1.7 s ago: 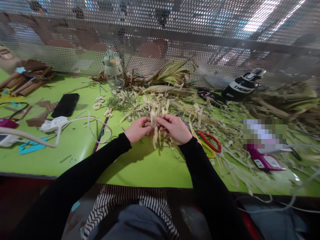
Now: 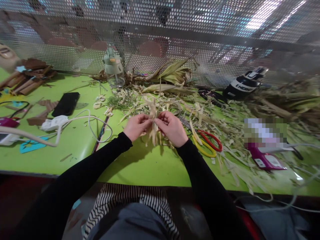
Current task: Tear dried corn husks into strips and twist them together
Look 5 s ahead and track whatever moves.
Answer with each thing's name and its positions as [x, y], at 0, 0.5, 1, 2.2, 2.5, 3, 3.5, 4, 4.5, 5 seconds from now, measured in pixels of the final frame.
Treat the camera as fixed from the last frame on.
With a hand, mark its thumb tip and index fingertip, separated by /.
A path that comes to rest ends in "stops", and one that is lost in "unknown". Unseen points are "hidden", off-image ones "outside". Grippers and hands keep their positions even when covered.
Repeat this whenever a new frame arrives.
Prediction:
left hand: [154, 119]/[151, 122] [154, 118]/[153, 120] [156, 120]/[156, 119] [153, 123]/[152, 122] [145, 117]/[145, 117] [157, 125]/[153, 127] [151, 120]/[146, 122] [154, 115]/[151, 117] [152, 120]/[150, 121] [151, 124]/[150, 124]
right hand: [153, 120]/[157, 120] [157, 115]/[159, 117] [154, 116]/[159, 118] [158, 116]/[161, 117] [157, 115]/[160, 117] [158, 115]/[161, 115] [162, 115]/[161, 115] [156, 117]/[157, 122] [156, 118]/[157, 122] [154, 122]/[156, 124]

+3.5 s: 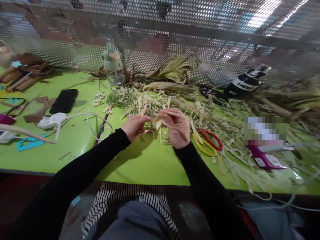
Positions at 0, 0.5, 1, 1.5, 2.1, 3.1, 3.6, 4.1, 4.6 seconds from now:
bundle of dried corn husk strips: [156, 122] [156, 116] [155, 119] [154, 119] [151, 116] [156, 118] [158, 117] [158, 119] [154, 119]
left hand: [152, 118]/[146, 121] [155, 113]/[151, 115] [153, 118]/[151, 119] [152, 123]/[151, 123] [147, 118]/[145, 120] [159, 121]/[155, 124] [145, 104]/[154, 117] [148, 110]/[153, 116] [157, 117]/[151, 116]
right hand: [163, 113]/[163, 113] [157, 115]/[158, 121] [157, 116]/[158, 120] [155, 120]/[157, 122] [153, 122]/[155, 123] [164, 113]/[161, 118] [161, 115]/[162, 118] [162, 115]/[163, 118] [157, 119]/[158, 120]

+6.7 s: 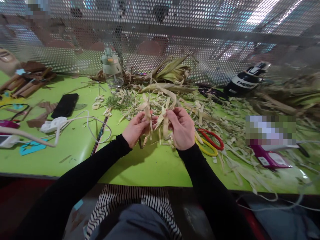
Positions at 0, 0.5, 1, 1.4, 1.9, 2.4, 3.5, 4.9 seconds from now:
bundle of dried corn husk strips: [156, 121] [155, 117] [156, 122] [157, 131] [157, 128] [156, 122] [163, 126] [159, 129]
left hand: [152, 121]/[154, 113] [158, 124]/[161, 119] [158, 126]/[161, 125] [160, 126]/[164, 131] [162, 127]/[161, 131] [158, 124]/[162, 130] [163, 131]/[160, 139] [163, 128]/[159, 135]
right hand: [167, 112]/[166, 113] [155, 118]/[156, 121] [157, 118]/[157, 119] [159, 118]/[157, 120] [159, 117]/[152, 120] [160, 117]/[162, 120] [175, 110]/[173, 111] [158, 120]/[161, 125]

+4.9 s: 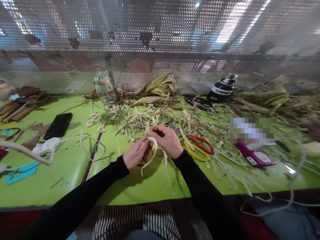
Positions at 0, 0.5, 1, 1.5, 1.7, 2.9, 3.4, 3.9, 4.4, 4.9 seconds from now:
bundle of dried corn husk strips: [150, 140] [149, 134] [156, 140] [156, 141] [153, 144] [143, 148] [148, 143] [138, 153] [139, 153] [132, 136]
left hand: [153, 139]/[150, 145] [151, 137]/[148, 147] [156, 145]/[151, 156] [158, 147]/[155, 156] [156, 146]/[156, 155] [152, 139]/[149, 147] [154, 137]/[153, 147] [152, 135]/[150, 145] [151, 135]/[149, 146] [138, 109]/[136, 117]
right hand: [147, 131]/[151, 136] [155, 123]/[152, 133] [162, 122]/[160, 127] [162, 117]/[163, 123] [161, 119]/[162, 124] [152, 131]/[151, 134] [152, 127]/[153, 129] [148, 133]/[153, 135] [147, 133]/[151, 135] [193, 144]/[196, 144]

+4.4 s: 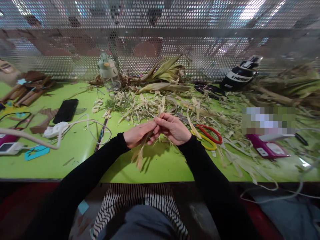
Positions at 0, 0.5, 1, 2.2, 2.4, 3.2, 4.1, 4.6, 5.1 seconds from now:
bundle of dried corn husk strips: [146, 139] [139, 122] [135, 119] [144, 147] [135, 140] [105, 120] [109, 119] [134, 112] [145, 121]
thin binding string: hidden [179, 147] [179, 147] hidden hidden [158, 139] [141, 111] [150, 110] [157, 118]
left hand: [159, 121]/[156, 132] [146, 93]/[144, 102] [141, 95]/[139, 103] [159, 123]/[159, 132] [145, 114]/[147, 122] [112, 103]/[113, 110] [115, 101]/[117, 107] [139, 109]/[138, 116] [150, 124]/[149, 130]
right hand: [155, 119]/[159, 122] [202, 133]/[205, 134] [211, 127]/[212, 129] [170, 136]/[173, 133] [176, 130]/[177, 129] [159, 139]/[163, 141] [143, 108]/[143, 111] [151, 112]/[156, 117] [161, 112]/[165, 118]

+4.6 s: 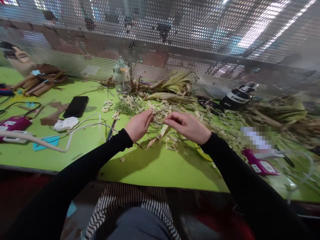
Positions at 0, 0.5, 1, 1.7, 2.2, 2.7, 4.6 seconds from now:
bundle of dried corn husk strips: [147, 117] [156, 127] [131, 145] [129, 143] [136, 140] [159, 136] hidden
thin binding string: [161, 118] [167, 126] [161, 129] [162, 121] [160, 124] [163, 140] hidden
left hand: [153, 115]/[151, 122] [160, 131]/[158, 136] [146, 129]/[143, 138] [142, 122]/[140, 129] [148, 125]/[148, 134] [165, 131]/[161, 132] unknown
right hand: [164, 120]/[167, 125] [175, 122]/[177, 128] [176, 127]/[179, 134] [181, 120]/[179, 119] [173, 117]/[167, 123] [161, 143]/[164, 151] [171, 111]/[167, 106]

